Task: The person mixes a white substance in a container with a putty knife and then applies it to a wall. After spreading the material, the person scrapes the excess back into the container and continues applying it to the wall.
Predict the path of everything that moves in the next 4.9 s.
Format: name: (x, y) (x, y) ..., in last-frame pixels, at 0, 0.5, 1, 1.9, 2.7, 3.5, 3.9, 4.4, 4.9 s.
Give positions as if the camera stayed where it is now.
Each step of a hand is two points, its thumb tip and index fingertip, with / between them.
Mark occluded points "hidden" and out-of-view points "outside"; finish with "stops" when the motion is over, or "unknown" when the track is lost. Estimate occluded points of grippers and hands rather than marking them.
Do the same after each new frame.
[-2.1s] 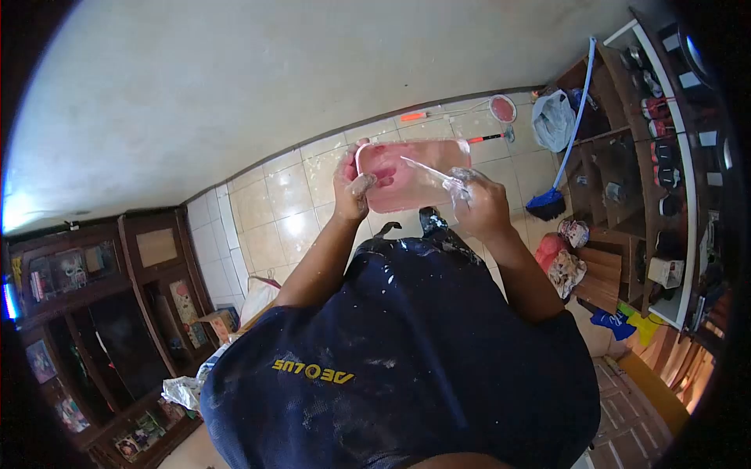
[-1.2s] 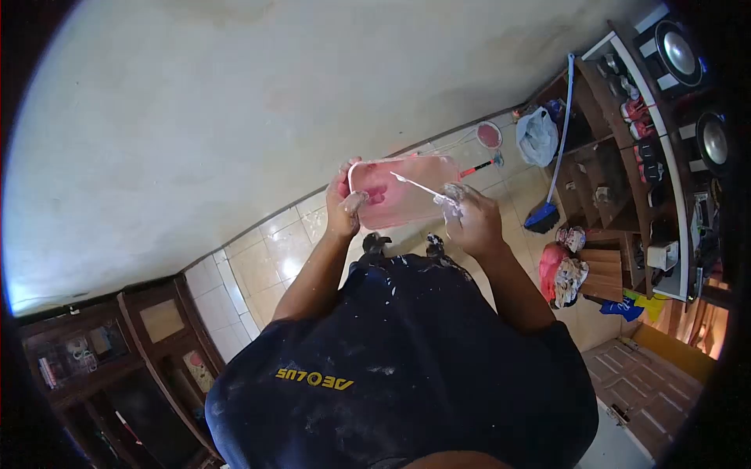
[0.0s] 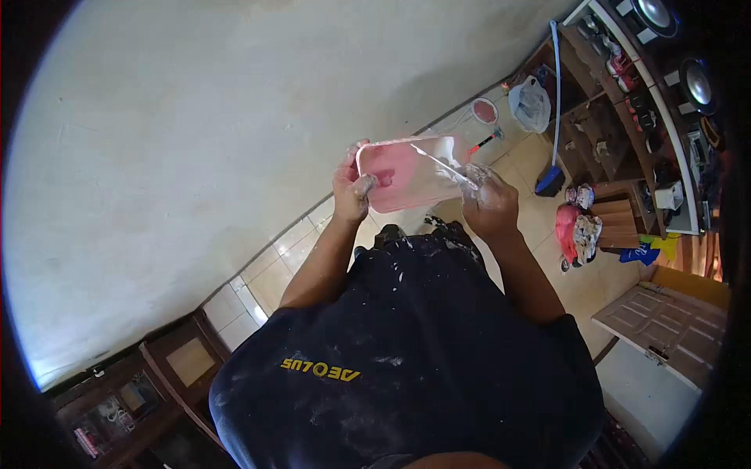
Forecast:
pink plastic container: (411, 174) (408, 179) (406, 184) (394, 192) (392, 204) (408, 200) (408, 194) stops
putty knife coated in white paste: (446, 168) (431, 177) (417, 200) (386, 187) (417, 202) (439, 207) (446, 198) (441, 198) (436, 189)
left hand: (371, 179)/(368, 141) (367, 186)/(361, 148) (362, 189)/(356, 151) (355, 191)/(355, 156) (352, 199)/(355, 169) (365, 199)/(367, 169) (364, 194)/(364, 164) (360, 196)/(358, 166) (361, 194)/(365, 162)
right hand: (468, 183)/(467, 170) (452, 188)/(449, 178) (441, 207)/(432, 191) (405, 191)/(398, 175) (440, 210)/(435, 195) (451, 218)/(450, 204) (463, 211)/(461, 198) (455, 208)/(454, 196) (452, 199)/(450, 189)

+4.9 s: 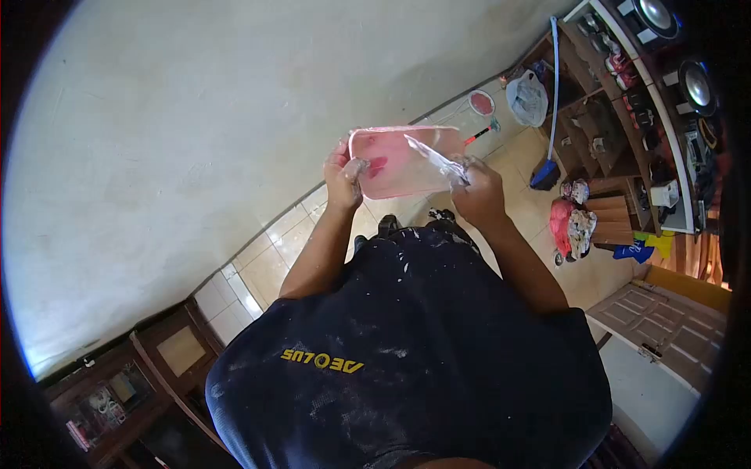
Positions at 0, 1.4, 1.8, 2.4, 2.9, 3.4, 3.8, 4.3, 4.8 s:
pink plastic container: (407, 162) (434, 152) (433, 153) (433, 154) (431, 157) (422, 157) (418, 153) (437, 147) (524, 145)
putty knife coated in white paste: (439, 161) (473, 152) (468, 158) (466, 156) (470, 148) (465, 146) (448, 146) (468, 140) (560, 133)
left hand: (363, 165)/(367, 134) (391, 154)/(392, 122) (392, 156)/(391, 123) (394, 157)/(387, 123) (390, 163)/(384, 128) (380, 165)/(373, 131) (377, 160)/(368, 125) (397, 160)/(381, 126) (500, 162)/(476, 125)
right hand: (455, 171)/(453, 161) (488, 169)/(488, 157) (480, 171)/(480, 161) (480, 168)/(479, 156) (485, 161)/(484, 149) (481, 156)/(477, 143) (464, 159)/(459, 146) (486, 147)/(480, 138) (571, 145)/(568, 136)

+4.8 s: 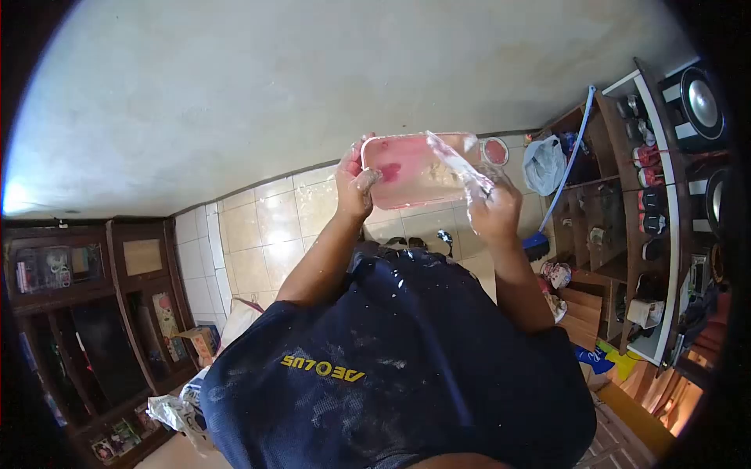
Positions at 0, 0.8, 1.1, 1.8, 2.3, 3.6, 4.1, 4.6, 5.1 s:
pink plastic container: (419, 170) (434, 196) (425, 197) (414, 188) (418, 187) (385, 193) (299, 196) (222, 201) (216, 195)
putty knife coated in white paste: (459, 165) (465, 196) (455, 193) (456, 180) (447, 183) (406, 185) (297, 191) (226, 222) (204, 190)
left hand: (374, 175)/(373, 137) (391, 201)/(385, 160) (381, 202)/(376, 160) (368, 198)/(360, 154) (374, 195)/(366, 153) (345, 203)/(335, 165) (258, 204)/(256, 168) (198, 205)/(200, 178) (194, 199)/(197, 172)
right hand: (470, 184)/(471, 173) (483, 210)/(482, 199) (472, 209)/(472, 198) (472, 195)/(474, 185) (463, 195)/(463, 186) (421, 200)/(421, 190) (318, 200)/(311, 188) (233, 223)/(233, 217) (210, 195)/(210, 187)

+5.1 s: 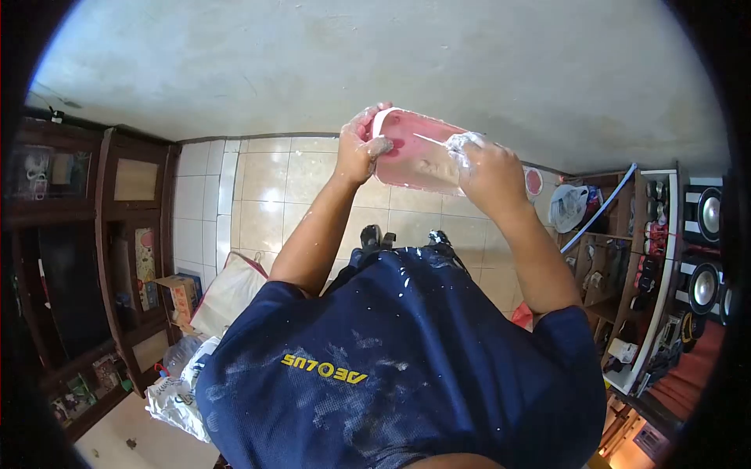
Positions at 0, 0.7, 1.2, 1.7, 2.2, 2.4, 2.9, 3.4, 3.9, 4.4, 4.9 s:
pink plastic container: (425, 154) (439, 149) (430, 153) (420, 152) (408, 161) (412, 165) (414, 173) (414, 175) (420, 176) (424, 183) (429, 185)
putty knife coated in white paste: (444, 144) (449, 146) (450, 149) (443, 149) (438, 162) (418, 193) (418, 200) (421, 210) (423, 200) (415, 204) (414, 204)
left hand: (386, 143)/(389, 108) (400, 140)/(401, 107) (390, 143)/(391, 111) (377, 148)/(376, 113) (365, 158)/(365, 128) (367, 161)/(368, 131) (370, 166)/(373, 135) (369, 167)/(377, 138) (377, 168)/(382, 134) (387, 178)/(390, 140) (401, 173)/(405, 141)
right hand: (463, 159)/(456, 146) (463, 156)/(462, 149) (459, 160)/(458, 148) (452, 161)/(453, 153) (448, 178)/(448, 171) (426, 202)/(424, 193) (429, 208)/(427, 199) (431, 220)/(425, 208) (441, 207)/(438, 199) (435, 214)/(429, 207) (432, 214)/(428, 204)

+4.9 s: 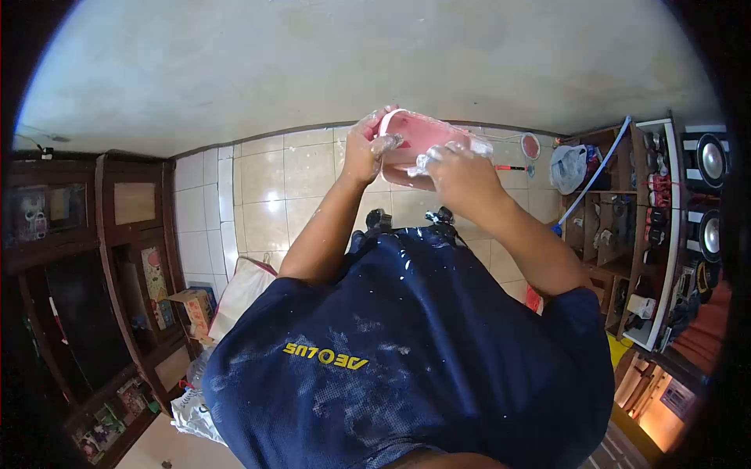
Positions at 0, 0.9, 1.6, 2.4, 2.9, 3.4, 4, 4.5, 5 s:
pink plastic container: (427, 148) (447, 164) (440, 169) (422, 169) (419, 169) (413, 167) stops
putty knife coated in white paste: (415, 168) (455, 184) (466, 163) (440, 169) (432, 171) (428, 162) (419, 163) (411, 177) (426, 156)
left hand: (397, 138)/(397, 108) (425, 140)/(431, 114) (410, 152)/(415, 123) (383, 159)/(388, 128) (378, 162)/(380, 132) (371, 159)/(369, 133) (369, 160)/(369, 131) (368, 158)/(367, 131) (371, 166)/(369, 134)
right hand: (435, 175)/(430, 166) (470, 191)/(466, 182) (479, 178)/(472, 168) (454, 179)/(449, 168) (452, 183)/(448, 172) (448, 173)/(443, 161) (433, 170)/(430, 163) (430, 182)/(422, 172) (441, 166)/(436, 156)

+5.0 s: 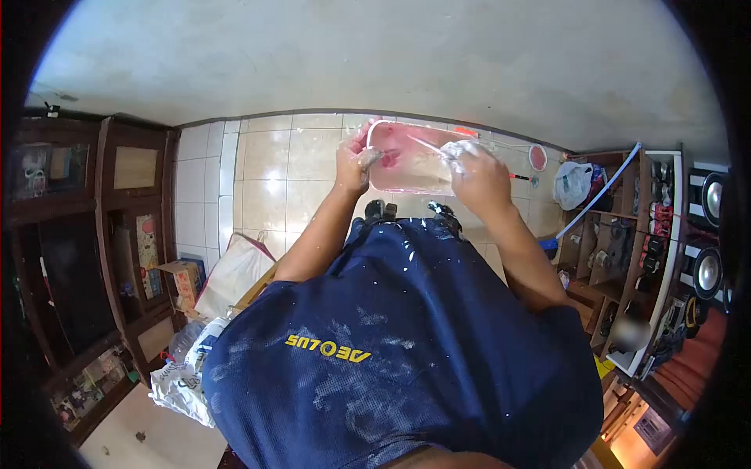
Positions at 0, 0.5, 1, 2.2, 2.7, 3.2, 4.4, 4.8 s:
pink plastic container: (420, 159) (427, 164) (441, 162) (442, 159) (443, 155) (454, 157) (456, 158) (449, 161)
putty knife coated in white paste: (437, 150) (427, 176) (449, 173) (447, 168) (451, 166) (484, 146) (456, 175) (458, 152)
left hand: (379, 154)/(380, 122) (388, 154)/(388, 125) (404, 152)/(404, 122) (407, 145)/(409, 114) (410, 135)/(413, 111) (421, 140)/(426, 112) (423, 143)/(428, 116) (417, 147)/(421, 117)
right hand: (450, 162)/(447, 152) (445, 187)/(438, 178) (463, 180)/(455, 169) (459, 177)/(453, 167) (467, 178)/(461, 169) (499, 161)/(497, 148) (473, 187)/(468, 180) (469, 167)/(467, 156)

